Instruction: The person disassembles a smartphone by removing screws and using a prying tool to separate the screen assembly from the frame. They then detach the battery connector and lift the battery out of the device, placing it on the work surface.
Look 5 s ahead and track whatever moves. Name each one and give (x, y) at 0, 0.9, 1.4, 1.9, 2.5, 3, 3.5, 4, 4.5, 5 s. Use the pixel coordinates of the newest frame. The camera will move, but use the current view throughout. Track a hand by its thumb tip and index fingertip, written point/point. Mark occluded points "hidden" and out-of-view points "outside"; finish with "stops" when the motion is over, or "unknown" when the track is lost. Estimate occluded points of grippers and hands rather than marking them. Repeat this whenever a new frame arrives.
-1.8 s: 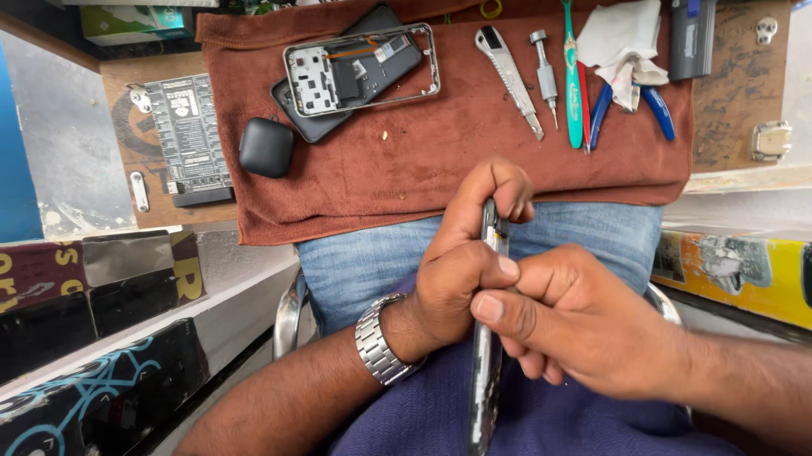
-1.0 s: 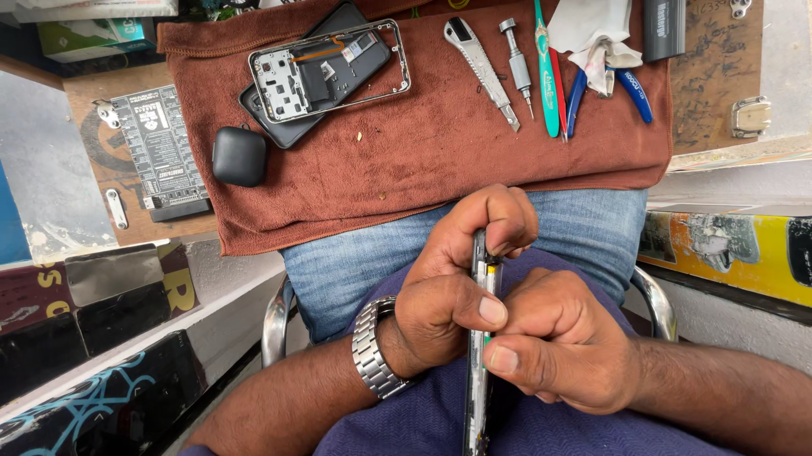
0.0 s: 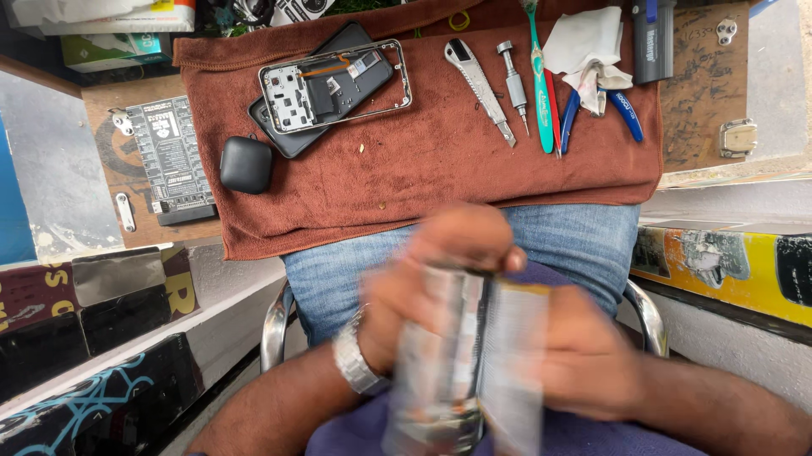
opened smartphone body: (441, 361) (369, 235) (376, 230) (397, 247) (381, 234) (390, 237) (382, 241) (385, 236) (415, 152) (443, 163)
white phone battery with green tab: (514, 365) (517, 94) (516, 69) stops
left hand: (451, 330)/(460, 271) (316, 127)/(354, 159) (337, 112)/(379, 147) (392, 131)/(441, 150) (340, 109)/(380, 155) (356, 108)/(402, 156) (346, 107)/(393, 156) (349, 104)/(394, 148) (341, 110)/(363, 111) (413, 162)/(406, 120)
right hand: (512, 377)/(548, 392) (503, 124)/(526, 114) (440, 176)/(434, 161) (420, 197)/(399, 185) (420, 255)/(397, 222) (415, 229)/(404, 188) (417, 250)/(403, 202) (437, 207)/(436, 153) (459, 159)/(455, 142) (476, 142)/(470, 123)

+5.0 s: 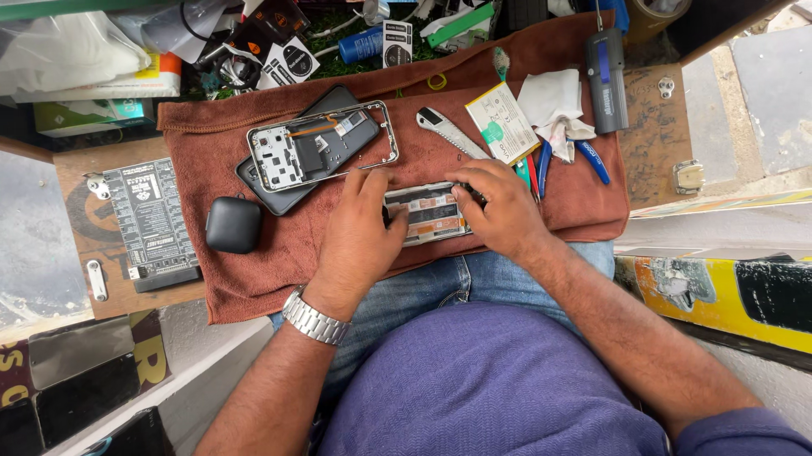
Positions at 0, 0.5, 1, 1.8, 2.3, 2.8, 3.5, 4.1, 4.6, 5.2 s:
silver utility knife: (455, 137) (454, 137) (523, 197) (475, 203) (468, 207) (468, 208) (468, 216) (471, 219) stops
left hand: (401, 214)/(393, 176) (398, 215)/(371, 182) (404, 202)/(397, 184) (408, 203)/(397, 173) stops
right hand: (457, 192)/(450, 176) (455, 159)/(477, 153) (479, 190)/(488, 184) (442, 198)/(438, 181) (436, 199)/(435, 180) (435, 198)/(436, 182) (438, 203)/(439, 188) (439, 203)/(441, 191) (444, 204)/(445, 192) (447, 206)/(446, 194)

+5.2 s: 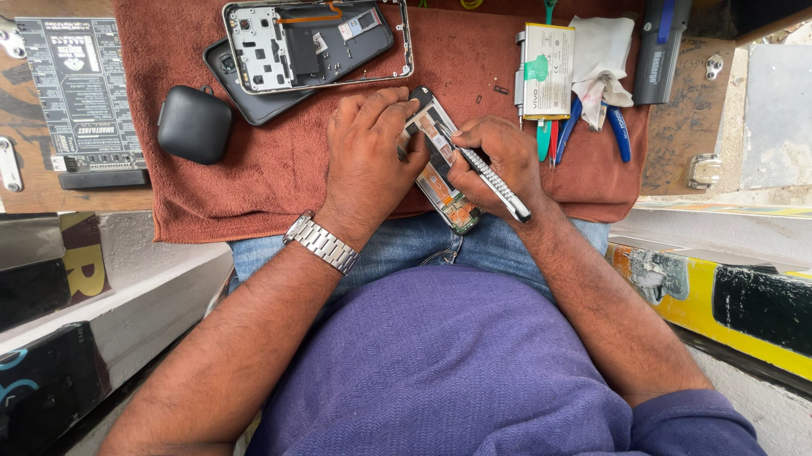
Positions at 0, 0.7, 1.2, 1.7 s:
silver utility knife: (491, 180) (506, 222) (480, 207) (481, 198)
left hand: (418, 141)/(414, 102) (419, 146)/(405, 121) (419, 149)/(412, 111) (416, 150)/(408, 114)
right hand: (458, 156)/(462, 141) (479, 197)/(494, 181) (445, 184)/(452, 168) (443, 178)/(454, 162)

